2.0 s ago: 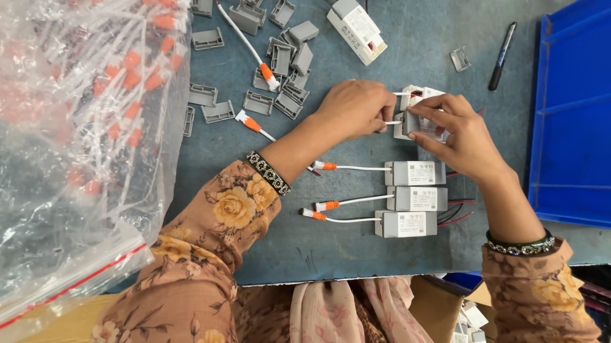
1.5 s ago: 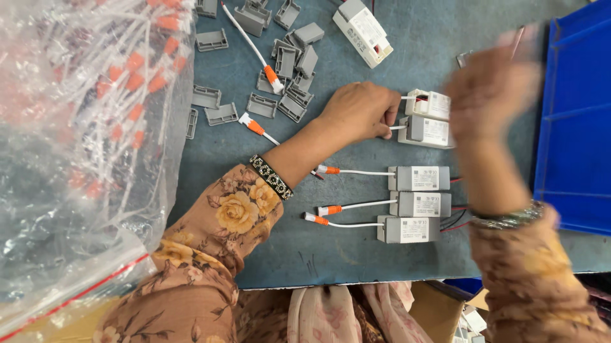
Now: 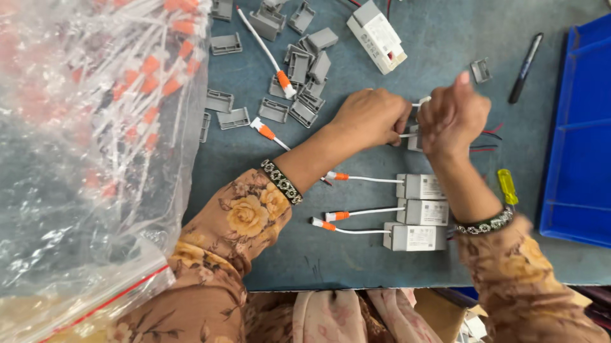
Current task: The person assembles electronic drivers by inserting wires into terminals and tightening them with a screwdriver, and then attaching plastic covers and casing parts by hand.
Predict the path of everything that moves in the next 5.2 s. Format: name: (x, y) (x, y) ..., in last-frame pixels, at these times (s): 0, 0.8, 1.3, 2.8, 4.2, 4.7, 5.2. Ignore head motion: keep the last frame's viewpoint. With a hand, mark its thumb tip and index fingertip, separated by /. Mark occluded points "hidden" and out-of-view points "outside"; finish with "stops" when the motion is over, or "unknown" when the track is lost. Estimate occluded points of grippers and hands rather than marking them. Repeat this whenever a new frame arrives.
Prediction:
white driver with grey caps and orange connector: (422, 140) (430, 139) (438, 141) (436, 161) stops
white driver with grey caps and orange connector: (443, 113) (443, 113) (443, 113) (443, 113) (437, 120) (438, 127) (440, 125)
grey plastic end cap: hidden hidden hidden (450, 120) (435, 111) (436, 118) (436, 118)
left hand: (393, 142)/(392, 131) (394, 142)/(393, 130) (392, 142)/(390, 130) (439, 123)/(454, 96) (394, 113)/(398, 111) (395, 122)/(397, 115) (398, 121)/(398, 110)
right hand: (528, 65)/(500, 110) (507, 63)/(486, 111) (598, 47)/(536, 116) (453, 133)/(450, 117) (424, 122)/(428, 91) (575, 26)/(529, 70) (506, 26)/(485, 81)

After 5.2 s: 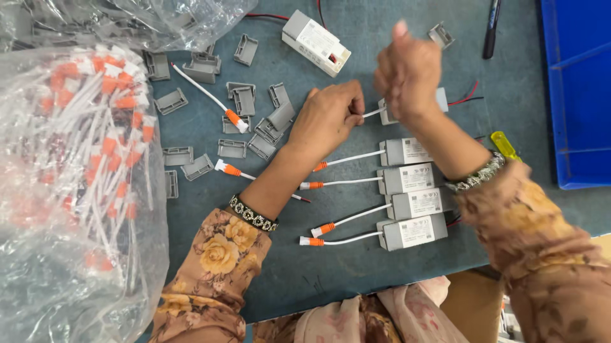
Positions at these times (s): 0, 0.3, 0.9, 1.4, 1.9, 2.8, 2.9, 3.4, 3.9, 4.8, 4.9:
white driver with grey caps and orange connector: (414, 106) (414, 109) (414, 112) (408, 112) (411, 105) (411, 98) (415, 100) (391, 126) (451, 211) (477, 287) (479, 287)
grey plastic end cap: (388, 111) (388, 111) (388, 111) (388, 111) (388, 111) (394, 94) (398, 97) (381, 129) hidden hidden hidden
left hand: (364, 119)/(357, 109) (361, 120)/(355, 110) (360, 118)/(354, 112) (359, 119)/(355, 114) (360, 118)/(353, 112) (360, 105)/(360, 100) (365, 110)/(364, 105) (370, 185)/(356, 120) (466, 225)/(510, 188) (481, 296)/(471, 269) (482, 299)/(471, 271)
right hand: outside/(430, 59) (433, 2)/(425, 65) (406, 8)/(415, 67) (434, 18)/(427, 71) outside/(488, 54) (419, 108)/(412, 79) (423, 112)/(421, 84) (415, 142)/(415, 119) (453, 223)/(460, 169) (533, 307)/(513, 282) (534, 306)/(512, 280)

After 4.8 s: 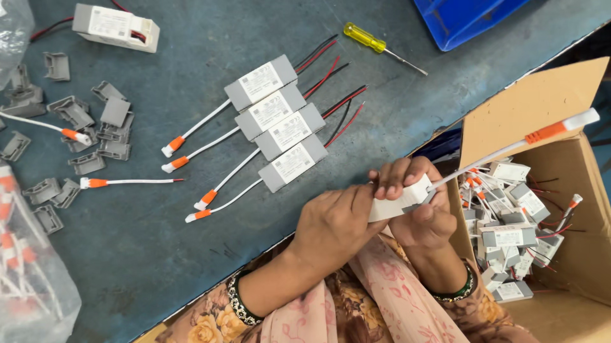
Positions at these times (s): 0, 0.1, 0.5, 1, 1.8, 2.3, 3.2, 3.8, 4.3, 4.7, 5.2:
white driver with grey caps and orange connector: (293, 163) (293, 163) (293, 163) (293, 163) (303, 169) (481, 217) hidden hidden hidden hidden hidden
white driver with grey caps and orange connector: (290, 131) (290, 131) (290, 131) (290, 131) (304, 128) (487, 202) hidden hidden hidden hidden hidden
white driver with grey caps and orange connector: (270, 111) (270, 111) (270, 111) (270, 111) (278, 101) (482, 164) hidden hidden hidden hidden hidden
white driver with grey caps and orange connector: (261, 82) (261, 82) (261, 82) (261, 82) (253, 71) (538, 161) hidden hidden hidden hidden hidden
white driver with grey caps and orange connector: (399, 200) (402, 200) (392, 204) (374, 210) (435, 189) outside (595, 245) hidden hidden hidden hidden
white driver with open terminal: (116, 28) (116, 28) (116, 28) (116, 28) (116, 28) (116, 28) (116, 28) (116, 28) outside outside outside
left hand: (388, 214)/(370, 191) (391, 215)/(372, 192) (379, 217)/(373, 187) (373, 245)/(375, 222) (236, 175)/(227, 163) (439, 186)/(413, 175) (467, 187)/(477, 170) (277, 117)/(279, 81) outside outside outside
right hand: (424, 211)/(411, 189) (425, 210)/(409, 187) (381, 228)/(384, 191) (372, 224)/(362, 183) (461, 162)/(446, 160) outside (601, 222)/(596, 215) (494, 187)/(494, 190) (322, 128)/(324, 131) (307, 124)/(309, 130) (310, 127)/(311, 134)

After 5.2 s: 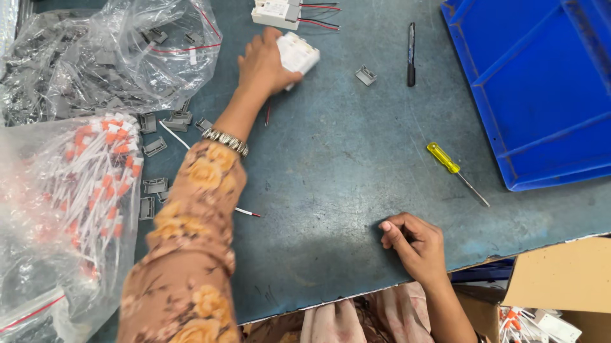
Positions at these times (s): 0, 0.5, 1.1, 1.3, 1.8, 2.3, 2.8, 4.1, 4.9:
white driver with open terminal: (298, 57) (337, 218) (340, 235) (340, 235) (321, 273) (344, 280) (349, 290) (346, 274) (346, 274)
white driver with open terminal: (298, 44) (362, 211) (366, 217) (361, 209) (327, 246) (343, 253) (349, 264) (343, 251) (343, 251)
white driver with open terminal: (275, 16) (275, 16) (290, 21) (287, 42) (323, 151) (342, 222) (341, 237) (339, 229) (339, 229)
white driver with open terminal: (279, 5) (279, 5) outside (294, 22) (336, 122) (347, 199) (343, 214) (334, 207) (334, 207)
clear bag of orange-tipped cables: (65, 224) (65, 224) (65, 224) (65, 224) (65, 224) (65, 224) (65, 224) (65, 224) (48, 290)
left hand: (297, 78)/(276, 32) (351, 191)/(341, 128) (286, 29)/outside (293, 50)/(281, 26) (321, 166)/(325, 114) (347, 235)/(351, 179) (306, 272)/(300, 209) outside (112, 268)/(100, 278)
right hand: (385, 223)/(384, 228) (380, 229)/(382, 231) (368, 252)/(386, 212) (363, 255)/(381, 206) (329, 288)/(334, 226) (355, 296)/(363, 253) (416, 253)/(390, 195) outside outside

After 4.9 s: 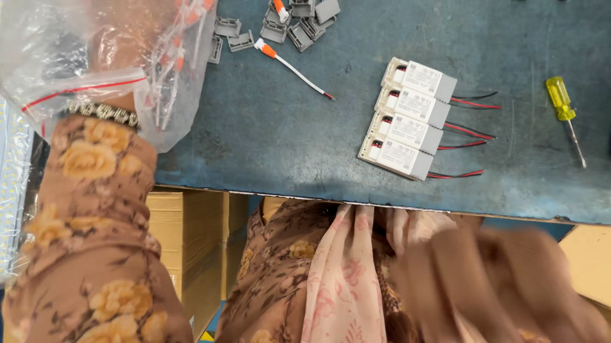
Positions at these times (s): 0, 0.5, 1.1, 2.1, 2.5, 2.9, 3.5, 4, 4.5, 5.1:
clear bag of orange-tipped cables: (105, 57) (104, 40) (110, 30) (98, 73) (126, 46) (193, 42) stops
bunch of white cables with orange connectors: hidden hidden hidden (289, 93) (299, 74) (293, 85) (304, 86) stops
white cable with orange connector: hidden hidden hidden (324, 104) (313, 92) (313, 110) (377, 81) (389, 145) (421, 169) (394, 163)
left hand: (163, 71)/(150, 78) (162, 16)/(151, 19) outside (248, 42)/(261, 42) (224, 23)/outside (318, 122)/(324, 102) (369, 75)/(365, 61) (392, 109)/(385, 81) (432, 174)/(430, 167) (429, 167)/(421, 160)
right hand: (555, 324)/(488, 291) (522, 257)/(492, 256) (503, 241)/(475, 242) (463, 229)/(442, 233) (484, 214)/(461, 222) (453, 255)/(434, 239) (453, 181)/(449, 163) (445, 170)/(440, 166) (437, 180)/(432, 176) (441, 177)/(438, 176)

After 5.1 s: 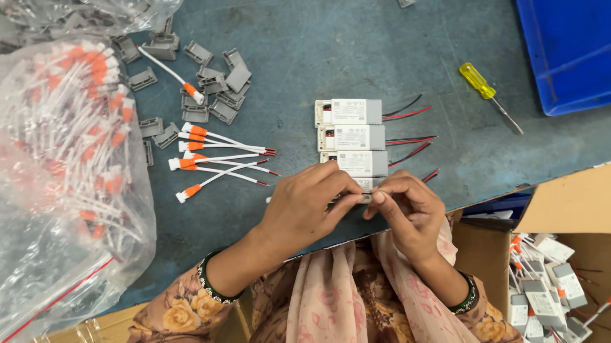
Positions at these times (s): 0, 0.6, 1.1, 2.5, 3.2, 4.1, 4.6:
white cable with orange connector: (329, 198) (332, 198) (298, 177) (293, 186) (292, 186) (290, 187) (291, 183)
yellow-handled screwdriver: (489, 93) (489, 93) (489, 93) (425, 164) (375, 159) (363, 174) (397, 161)
left hand: (359, 199)/(351, 193) (358, 199)/(353, 195) (324, 173)/(322, 171) (327, 169)/(319, 168) (327, 170)/(317, 169) (328, 175)/(318, 171) (331, 173)/(321, 169)
right hand: (379, 196)/(377, 194) (372, 193)/(370, 191) (347, 212)/(352, 198) (450, 165)/(489, 147) (369, 160)/(401, 138) (359, 169)/(384, 165) (404, 159)/(444, 147)

